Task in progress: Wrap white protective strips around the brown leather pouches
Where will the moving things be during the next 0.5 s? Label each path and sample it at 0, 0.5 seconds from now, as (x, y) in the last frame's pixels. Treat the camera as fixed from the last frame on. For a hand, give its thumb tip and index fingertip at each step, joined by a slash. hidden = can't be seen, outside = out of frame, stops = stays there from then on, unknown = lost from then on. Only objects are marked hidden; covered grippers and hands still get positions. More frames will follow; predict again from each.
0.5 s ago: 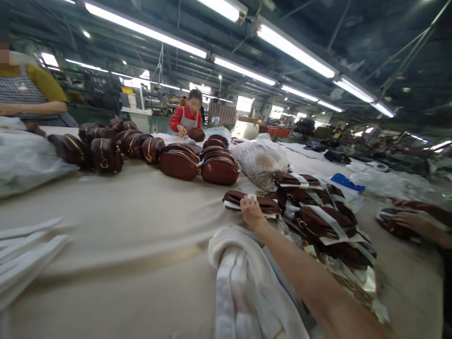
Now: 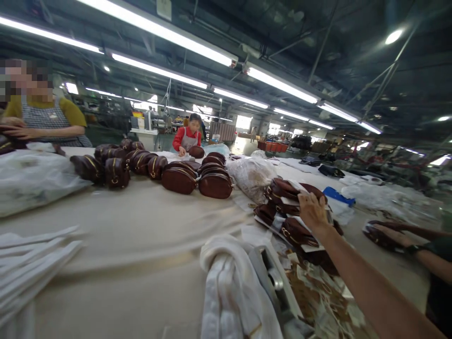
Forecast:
flat brown pouch with white band: (311, 201) (354, 232)
right hand: (299, 209)/(292, 200) (285, 281)/(276, 268)

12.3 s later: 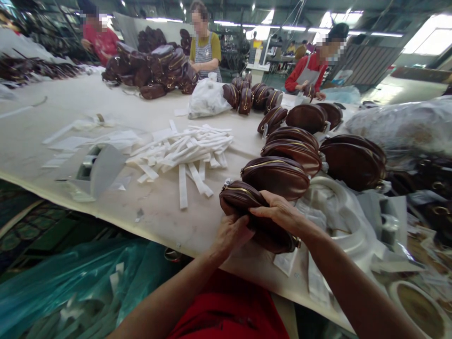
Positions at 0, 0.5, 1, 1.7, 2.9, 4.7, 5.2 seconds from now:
dark brown oval pouch with white wrap: (257, 217) (259, 216) (261, 214) (259, 215) (263, 220) (251, 236) (245, 241)
right hand: (250, 209)/(253, 206) (253, 205)/(255, 204) (255, 204)/(259, 205) (255, 206)/(263, 209) (271, 213)/(267, 203) (264, 204)/(270, 209) (249, 215)/(259, 226)

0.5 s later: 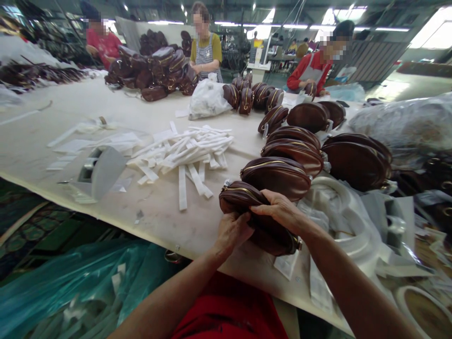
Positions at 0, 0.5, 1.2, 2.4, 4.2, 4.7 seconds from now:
dark brown oval pouch with white wrap: (258, 218) (260, 216) (258, 217) (262, 222) (249, 238) (244, 243)
right hand: (251, 207)/(253, 206) (254, 205)/(258, 207) (253, 207)/(261, 211) (269, 215)/(265, 204) (262, 205)/(269, 210) (248, 217)/(259, 227)

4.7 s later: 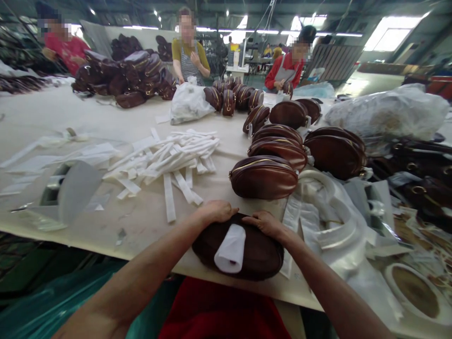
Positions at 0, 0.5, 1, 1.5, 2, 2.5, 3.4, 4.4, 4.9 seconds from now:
dark brown oval pouch with white wrap: (239, 248) (234, 244) (235, 234) (233, 237) (239, 233) (229, 240) (232, 244) (243, 238) (238, 235)
brown oval zippered pouch: (263, 177) (262, 175) (256, 157) (251, 161) stops
right hand: (240, 219)/(252, 229) (251, 201)/(247, 197) (241, 176)/(240, 165) (295, 221)/(292, 216) (293, 214)/(291, 216) (426, 291)/(416, 292) (291, 203)/(292, 210) (227, 193)/(227, 191) (195, 192)/(195, 187)

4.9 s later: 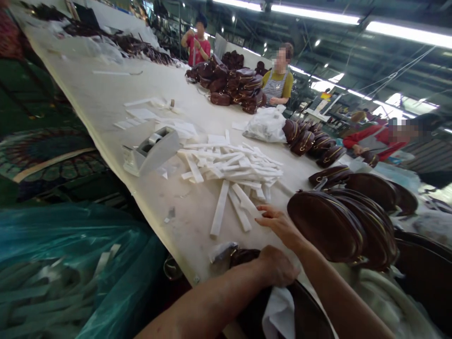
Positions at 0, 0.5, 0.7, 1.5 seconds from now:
dark brown oval pouch with white wrap: (275, 299) (285, 326) (285, 326) (280, 320)
white protective strip: (247, 202) (293, 248) (286, 254) (301, 272)
left hand: (299, 273)/(290, 271) (308, 296)/(294, 276) (311, 295)/(297, 271) (311, 288)/(284, 276)
right hand: (256, 219)/(255, 212) (317, 281)/(308, 267) (312, 294)/(301, 277) unknown

